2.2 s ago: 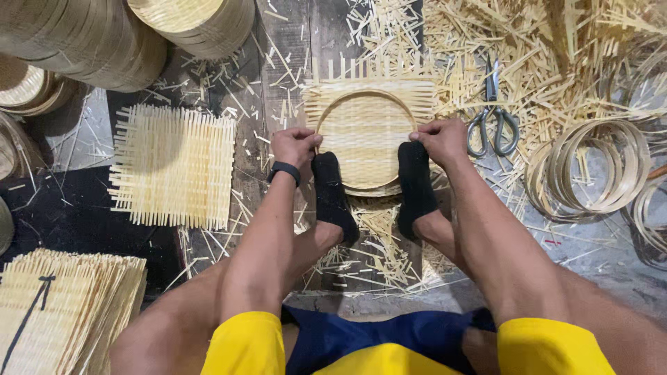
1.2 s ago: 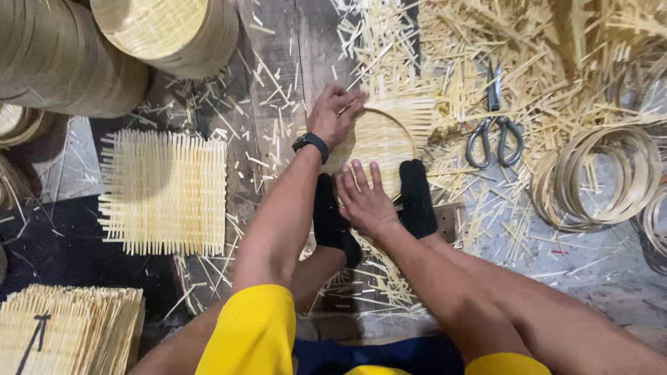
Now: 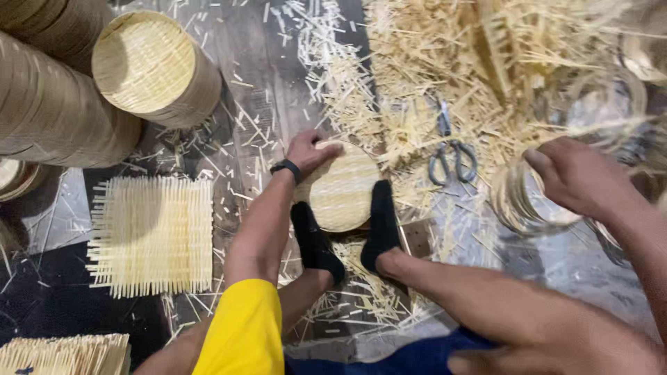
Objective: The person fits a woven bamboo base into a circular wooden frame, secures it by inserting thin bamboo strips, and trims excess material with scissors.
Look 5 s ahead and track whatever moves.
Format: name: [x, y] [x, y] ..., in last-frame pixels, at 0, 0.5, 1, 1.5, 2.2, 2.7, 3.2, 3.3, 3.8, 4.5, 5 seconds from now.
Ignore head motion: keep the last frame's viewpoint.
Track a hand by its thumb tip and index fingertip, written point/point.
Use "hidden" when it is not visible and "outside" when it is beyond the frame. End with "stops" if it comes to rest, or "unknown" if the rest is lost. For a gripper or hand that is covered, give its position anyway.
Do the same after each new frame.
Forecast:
round wooden mold with handle: hidden [333, 170] [336, 178] [347, 181] [352, 187] [351, 190] [348, 187] [348, 186] [350, 191] [348, 191] [349, 196]
large metal scissors: [448, 144] [448, 144] [444, 163] [438, 189] [406, 170] [406, 165] [399, 165] [400, 166] [400, 161] [394, 167] [396, 169]
left hand: [336, 145]/[325, 143] [320, 212]/[329, 196] [354, 188]/[317, 154] [372, 187]/[327, 159] [374, 203]/[346, 160] [360, 223]/[361, 168] [369, 191]/[349, 166] [368, 197]/[350, 166] [363, 211]/[362, 179] [370, 206]/[327, 166] [357, 227]/[352, 168]
right hand: [528, 161]/[541, 168] [452, 200]/[458, 199] [441, 189]/[442, 186] [429, 205]/[442, 205] [405, 184]/[428, 174] [412, 176]/[427, 169] [405, 176]/[422, 166] [405, 174]/[419, 165] [407, 168]/[418, 158] [406, 173]/[416, 168] [407, 180]/[419, 169]

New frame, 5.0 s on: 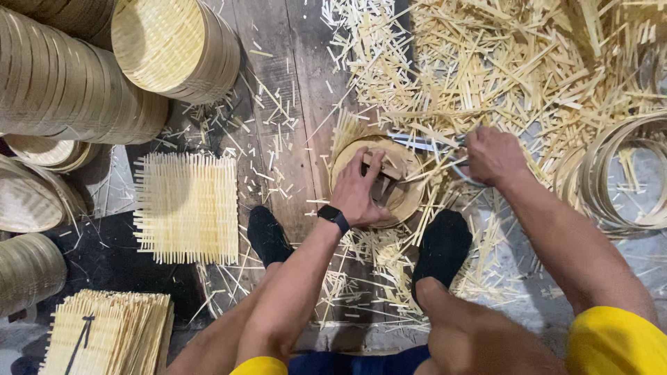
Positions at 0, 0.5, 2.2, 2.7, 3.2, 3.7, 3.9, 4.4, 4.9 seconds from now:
woven bamboo tray base: [377, 181] [373, 184] [373, 185] [388, 190] [387, 188] [391, 188] [392, 177] [377, 155] [402, 144]
round wooden mold with handle: [379, 181] [375, 184] [376, 186] [388, 193] [386, 191] [390, 187] [390, 176] [389, 169] [409, 162]
large metal scissors: [442, 150] [433, 155] [586, 94] [507, 127] stops
bunch of bamboo trimmings: hidden [442, 133] [527, 39] [544, 31] hidden hidden hidden hidden hidden
left hand: [386, 216]/[384, 149] [400, 181]/[372, 147] [364, 150]/[344, 140] [389, 146]/[382, 142] [345, 146]/[343, 151] [349, 176]/[345, 178] [362, 204]/[363, 205] [351, 195]/[352, 182] [379, 154]/[382, 137]
right hand: [455, 162]/[473, 148] [441, 169]/[468, 145] [583, 94]/[601, 106] [432, 176]/[441, 166] [429, 189]/[438, 185] [433, 187]/[437, 189] [429, 200]/[430, 205] [426, 189]/[441, 161] [396, 179]/[426, 151]

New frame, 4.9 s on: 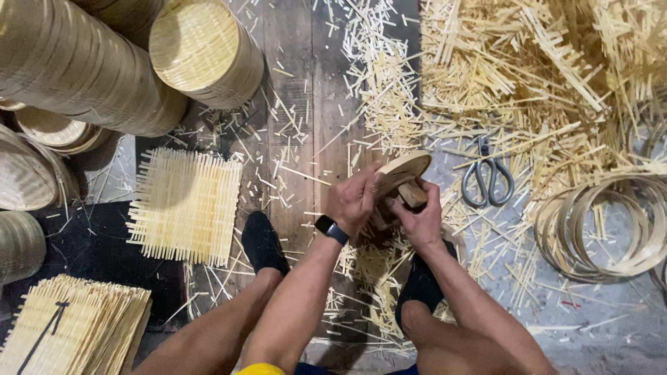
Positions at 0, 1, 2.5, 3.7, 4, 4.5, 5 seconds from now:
woven bamboo tray base: [396, 171] outside stops
round wooden mold with handle: [402, 185] [423, 203] [365, 183] hidden hidden hidden hidden
square woven bamboo mat: [187, 206] [187, 206] [173, 197] [375, 186] [374, 187] [375, 178] [375, 178]
bamboo hoop: hidden hidden hidden hidden [654, 223] [631, 241] [621, 237]
left hand: [378, 174]/[381, 161] [363, 175]/[368, 185] [194, 190]/[191, 193] [327, 191]/[321, 189] [324, 188]/[316, 183] [292, 176]/[281, 169] [274, 180]/[260, 172]
right hand: [389, 201]/[417, 179] [448, 219]/[443, 194] [409, 214]/[402, 219] [421, 192]/[437, 182] [593, 222]/[629, 225] [601, 276]/[607, 272] [661, 267]/outside

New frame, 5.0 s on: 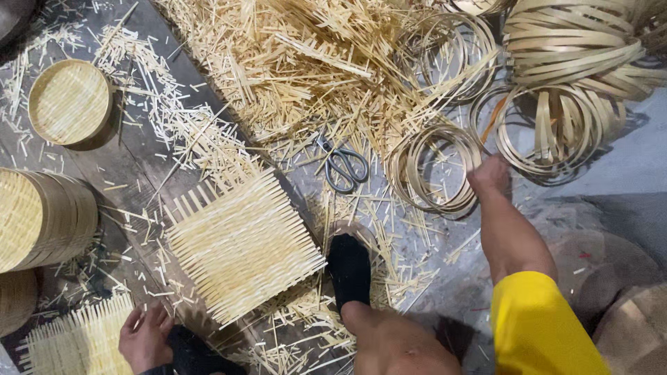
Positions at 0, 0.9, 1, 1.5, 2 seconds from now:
bamboo hoop: [442, 167] [273, 301] [247, 357] [271, 353] [239, 293]
left hand: [156, 307]/[139, 309] [189, 258]/[212, 254] [193, 286]/[213, 279] [127, 278]/[178, 313] [138, 263]/[180, 264]
right hand: [472, 170]/[493, 161] [241, 339]/[222, 319] [194, 354]/[164, 338] [176, 327]/[183, 320] [197, 253]/[200, 230]

